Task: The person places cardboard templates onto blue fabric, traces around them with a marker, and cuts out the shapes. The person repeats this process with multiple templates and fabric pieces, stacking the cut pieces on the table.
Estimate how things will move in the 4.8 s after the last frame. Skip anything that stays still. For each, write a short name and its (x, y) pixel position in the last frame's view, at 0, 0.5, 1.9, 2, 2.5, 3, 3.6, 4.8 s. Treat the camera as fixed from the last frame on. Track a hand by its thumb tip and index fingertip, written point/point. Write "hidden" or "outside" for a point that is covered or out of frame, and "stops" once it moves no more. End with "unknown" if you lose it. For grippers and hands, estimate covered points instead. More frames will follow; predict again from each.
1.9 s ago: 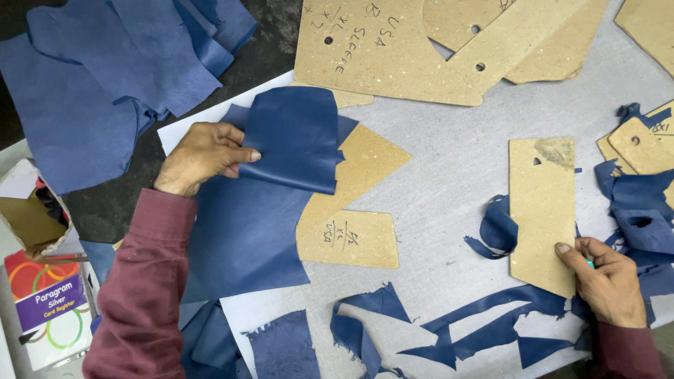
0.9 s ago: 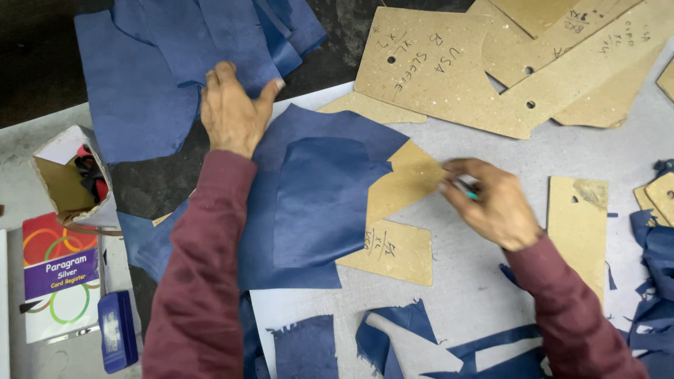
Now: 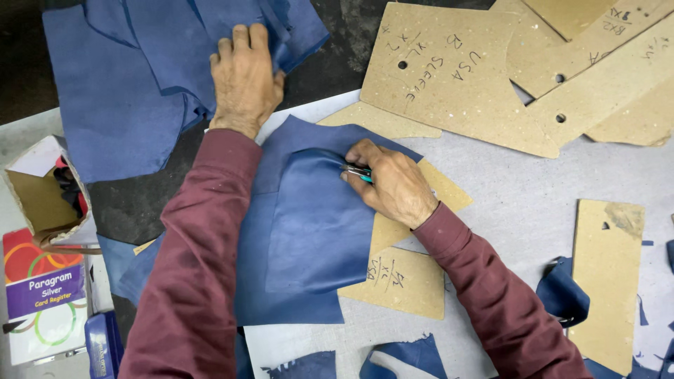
teal-handled cutting tool: (359, 173) (360, 176) (643, 267) (636, 274) (665, 267) (503, 197) (466, 286) (338, 85)
rectangular blue leather piece: (321, 221) (321, 223) (531, 219) (529, 227) (580, 244) (403, 135) (371, 167) (371, 167)
curved glossy blue leather panel: (258, 268) (258, 268) (258, 268) (292, 279) outside outside outside (333, 373)
blue leather panel with orange number sticker: (282, 145) (282, 145) (316, 155) (334, 168) (311, 363) outside outside outside
stack of cut blue leather pieces: (216, 47) (225, 49) (213, 121) stops
left hand: (284, 71)/(260, 31) (185, 2)/(188, 13) (260, 189)/(236, 161) (267, 208)/(246, 172) outside (400, 349)/(404, 328) (329, 285)/(332, 265) (150, 200)/(132, 222)
right hand: (345, 176)/(353, 159) (345, 179)/(351, 163) (597, 243)/(605, 239) (598, 250)/(606, 246) (612, 234)/(623, 214) (472, 143)/(477, 130) (433, 283)/(432, 261) (318, 92)/(325, 64)

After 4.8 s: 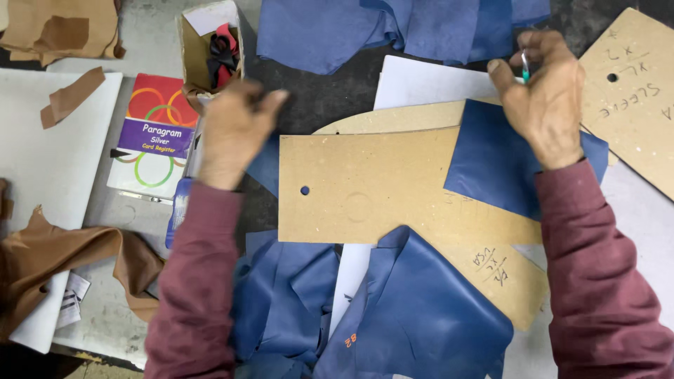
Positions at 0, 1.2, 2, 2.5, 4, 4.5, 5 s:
teal-handled cutting tool: (524, 71) (361, 154) (454, 359) (604, 275) outside outside (506, 267)
curved glossy blue leather panel: (437, 316) (437, 316) (419, 295) (477, 251) outside outside (426, 275)
blue leather panel with orange number sticker: (353, 332) (353, 332) (334, 324) (396, 284) hidden (414, 245) (291, 260)
long blue leather strip: (266, 165) (275, 233) (325, 243) stops
left hand: (289, 100)/(260, 113) (242, 280)/(245, 259) (333, 298)/(329, 272) (332, 290)/(323, 265) unknown
right hand: (500, 69)/(523, 44) (326, 143)/(340, 117) (440, 363)/(437, 339) (567, 261)/(569, 250) outside outside (491, 262)/(483, 245)

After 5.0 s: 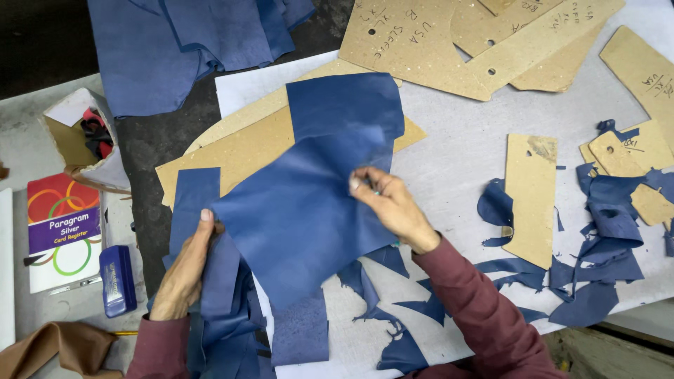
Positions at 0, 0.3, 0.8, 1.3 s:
teal-handled cutting tool: (371, 187) (385, 207) (379, 193) hidden
curved glossy blue leather panel: (303, 216) (346, 177) (349, 171) (382, 180)
blue leather panel with orange number sticker: (223, 272) (302, 236) (325, 231) (362, 208)
left hand: (213, 218)/(230, 230) (275, 223)/(282, 226) (303, 218)/(259, 206) (370, 262)/(362, 240)
right hand: (355, 188)/(352, 181) (363, 208)/(376, 184) (365, 199)/(381, 184) (375, 248)/(362, 206)

